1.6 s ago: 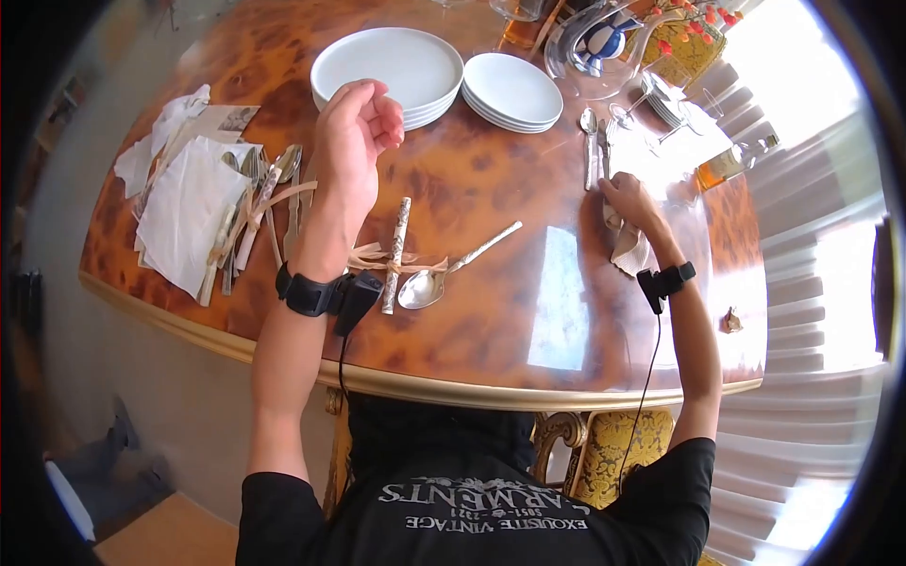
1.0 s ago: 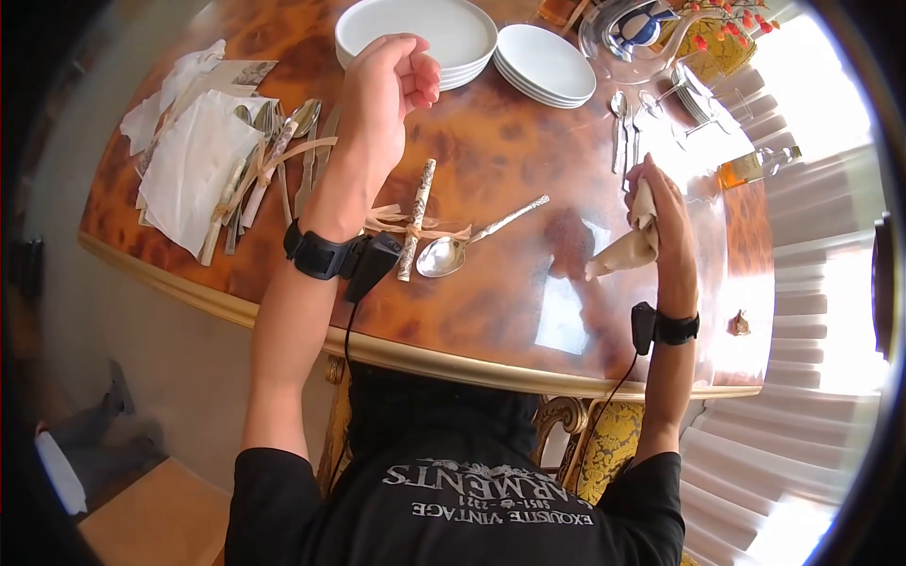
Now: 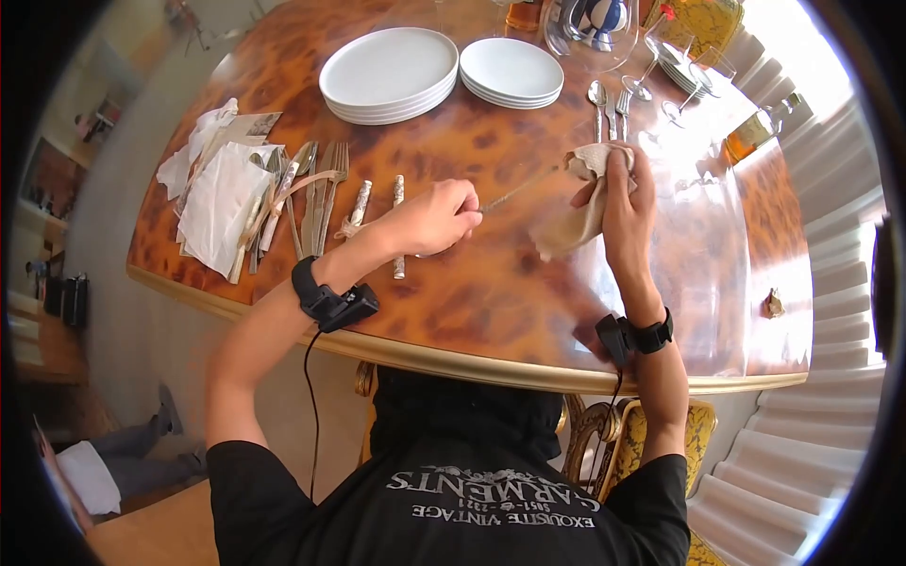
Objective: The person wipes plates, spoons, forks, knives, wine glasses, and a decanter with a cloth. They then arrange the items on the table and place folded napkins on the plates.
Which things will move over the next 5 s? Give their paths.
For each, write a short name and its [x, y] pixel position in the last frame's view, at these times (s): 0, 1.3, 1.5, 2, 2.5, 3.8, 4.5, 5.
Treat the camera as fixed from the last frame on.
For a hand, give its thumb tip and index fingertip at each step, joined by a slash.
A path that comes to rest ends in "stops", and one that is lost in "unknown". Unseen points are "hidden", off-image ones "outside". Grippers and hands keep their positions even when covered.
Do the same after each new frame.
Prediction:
beige cloth: [580, 205] [604, 53] [607, 59] [573, 60] [627, 67] [608, 155] [659, 169] [627, 186]
large silver spoon: [503, 198] hidden hidden [541, 176] [539, 163] hidden [585, 113] [587, 97]
left hand: [477, 217]/[467, 217] [607, 112]/[615, 125] [614, 118]/[624, 132] [580, 95]/[596, 90] [563, 61]/[572, 58] [613, 90]/[604, 106] [557, 27]/[553, 64] [551, 20]/[556, 54]
right hand: [595, 159]/[579, 157] [646, 51]/[637, 17] [651, 45]/[649, 14] [594, 66]/[589, 37] [656, 62]/[636, 53] [595, 149]/[584, 158] [663, 181]/[664, 140] [630, 200]/[636, 159]

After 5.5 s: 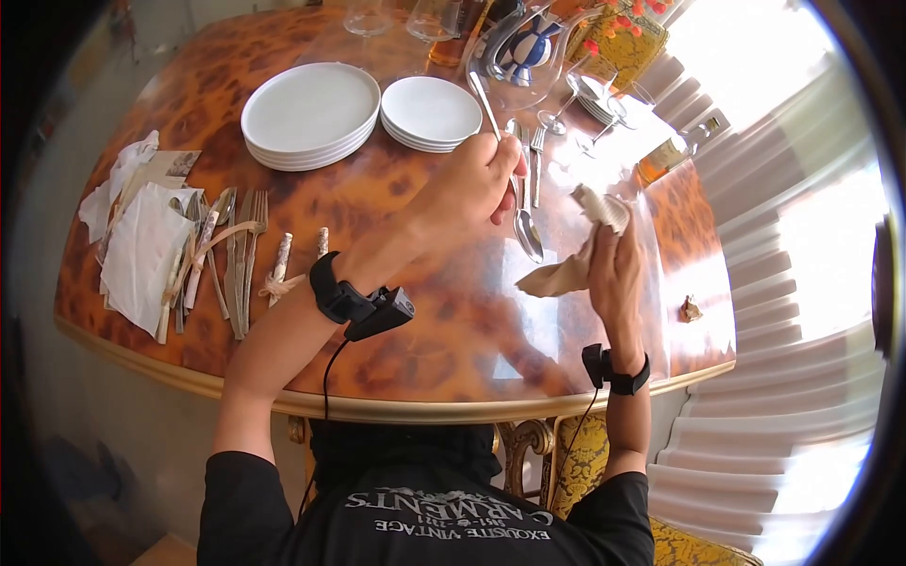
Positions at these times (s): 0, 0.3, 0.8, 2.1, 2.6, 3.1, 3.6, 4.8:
beige cloth: [583, 243] [628, 206] [525, 218] [597, 298] [551, 315] [596, 311] [524, 308] [529, 232]
large silver spoon: [507, 173] [522, 190] [503, 140] [612, 261] [542, 255] [592, 236] [499, 242] [506, 259]
left hand: [512, 136]/[516, 174] [536, 168]/[532, 205] [521, 136]/[528, 176] [554, 291]/[606, 257] [545, 210]/[538, 241] [462, 132]/[468, 162] [297, 121]/[310, 142] [289, 134]/[295, 140]
right hand: [611, 219]/[605, 198] [627, 218]/[652, 197] [532, 246]/[545, 191] [631, 254]/[616, 252] [550, 311]/[545, 288] [601, 304]/[589, 293] [521, 289]/[514, 293] [548, 207]/[540, 198]

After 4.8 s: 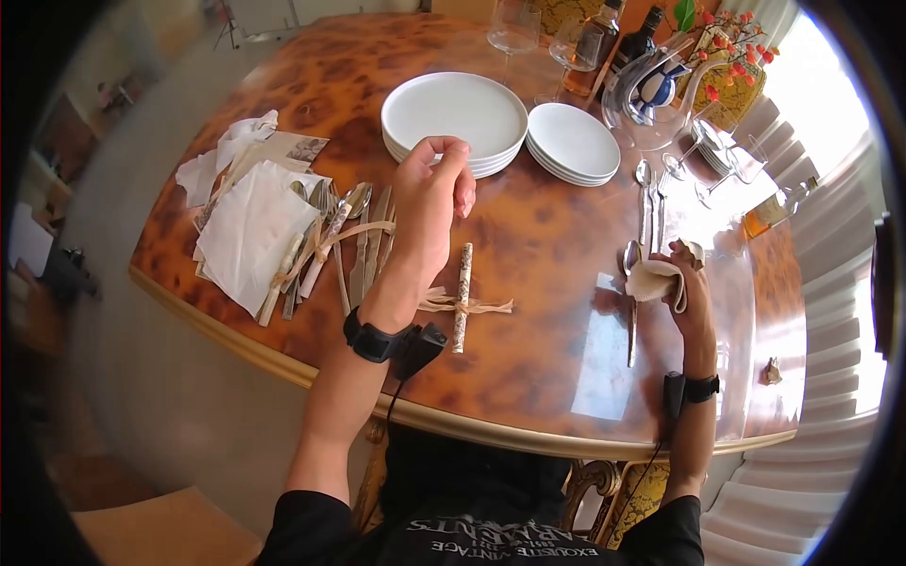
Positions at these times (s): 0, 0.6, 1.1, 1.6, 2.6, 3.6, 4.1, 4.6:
beige cloth: [657, 279] [660, 281] [668, 274] [682, 282] [697, 278] [665, 258] [675, 236] [575, 246]
large silver fork: [386, 241] [386, 241] [386, 241] [386, 241] [421, 221] [558, 240] [619, 251] [572, 271]
left hand: [464, 143]/[468, 151] [464, 148]/[478, 159] [428, 137]/[451, 144] [368, 199]/[371, 211] [422, 236]/[415, 256] [628, 278]/[618, 287] [621, 274]/[611, 289] [572, 222]/[608, 227]
right hand: [678, 257]/[670, 246] [682, 258]/[671, 255] [677, 265]/[666, 257] [689, 264]/[676, 261] [711, 268]/[704, 252] [670, 290]/[669, 267] [683, 262]/[697, 209] [580, 284]/[597, 216]

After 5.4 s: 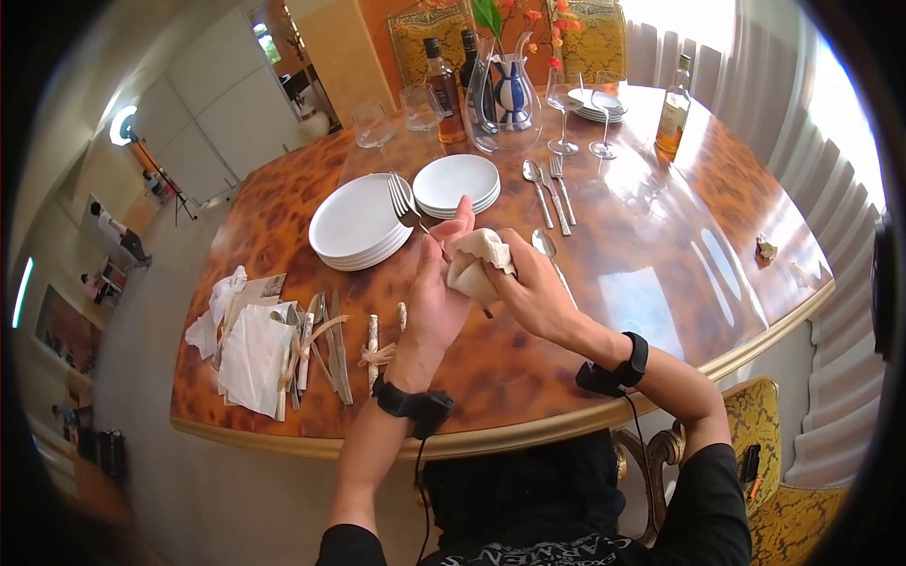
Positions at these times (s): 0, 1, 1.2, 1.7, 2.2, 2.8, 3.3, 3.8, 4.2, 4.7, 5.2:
beige cloth: [478, 263] [496, 253] [485, 257] [518, 199] [507, 270] [472, 292] [525, 272] [514, 306] stops
large silver fork: [436, 243] [473, 246] [463, 257] [477, 264] [456, 262] [460, 329] [446, 296] [487, 227] [579, 212] [572, 232] [577, 239]
left hand: [425, 235]/[457, 217] [489, 247]/[475, 216] [476, 246]/[456, 217] [431, 241]/[445, 222] [403, 247]/[432, 223] [439, 246]/[487, 256] [431, 244]/[469, 242] [456, 206]/[491, 202] [439, 500]/[480, 482] outside outside/[453, 565]
right hand: [489, 261]/[490, 253] [496, 270]/[510, 248] [487, 273]/[499, 254] [512, 216]/[517, 184] [525, 293]/[496, 257] [496, 303]/[455, 283] [533, 267]/[519, 254] [534, 268]/[520, 271] [611, 244]/[600, 256] [606, 262]/[594, 272] [613, 271]/[600, 283]

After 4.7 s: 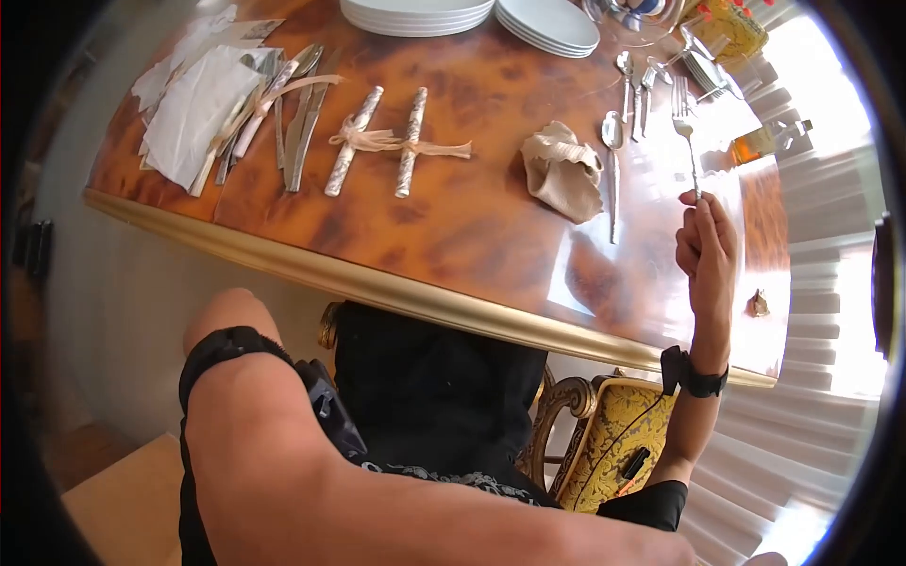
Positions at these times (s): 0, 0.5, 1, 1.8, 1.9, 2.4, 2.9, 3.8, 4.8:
large silver spoon: [613, 173] [613, 173] [613, 173] [613, 173] [613, 173] [613, 173] [638, 149] [493, 157] [493, 157]
large silver fork: [691, 146] [689, 153] [683, 165] [483, 132] [485, 135] [465, 152] stops
patterned roll tied with ribbon: [411, 143] [411, 143] [411, 143] [411, 143] [411, 143] [411, 143] [411, 143] [411, 143] [498, 42]
right hand: [703, 201]/[682, 199] [706, 215]/[685, 215] [705, 215]/[681, 213] [509, 162]/[490, 151] [490, 182]/[477, 162] [650, 171]/[654, 178] [635, 150]/[645, 179] [556, 183]/[558, 193] [629, 231]/[610, 227]

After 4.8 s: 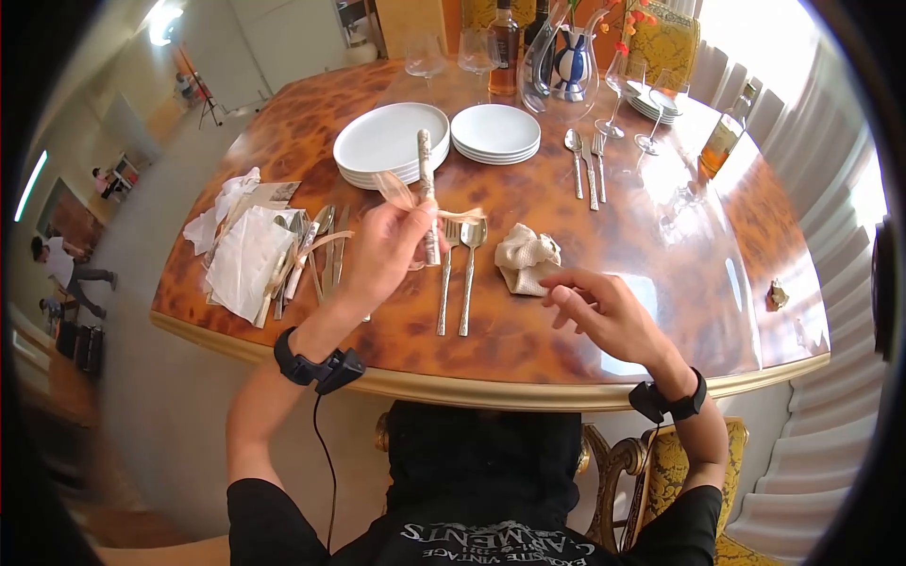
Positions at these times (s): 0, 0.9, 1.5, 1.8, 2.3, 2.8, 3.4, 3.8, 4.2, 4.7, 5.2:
beige cloth: [528, 259] [528, 259] [528, 259] [560, 226] [567, 185] [577, 201] [584, 209] [551, 142] [539, 172] [534, 131] [541, 146]
patterned roll tied with ribbon: [428, 198] [622, 154] [615, 167] stops
silver table knife: [340, 252] [340, 252] [340, 252] [340, 252] [340, 252] [334, 264] [330, 251] [494, 193] [496, 220] [501, 201] [477, 194]
left hand: [428, 203]/[441, 227] [309, 245]/[313, 249] [303, 261]/[305, 271] [288, 251]/[285, 252] [300, 254]/[289, 253] [338, 281]/[325, 277] [334, 271]/[323, 281] [491, 198]/[496, 212] [514, 224]/[504, 233] [509, 210]/[524, 228] [478, 203]/[499, 205]
right hand: [557, 295]/[553, 298] [627, 156]/[626, 162] [520, 278]/[519, 236] [561, 208]/[547, 213] [576, 158]/[564, 167] [588, 176]/[570, 184] [600, 196]/[583, 200] [584, 177]/[579, 139] [572, 195]/[553, 161] [550, 180]/[562, 117] [574, 177]/[568, 134]

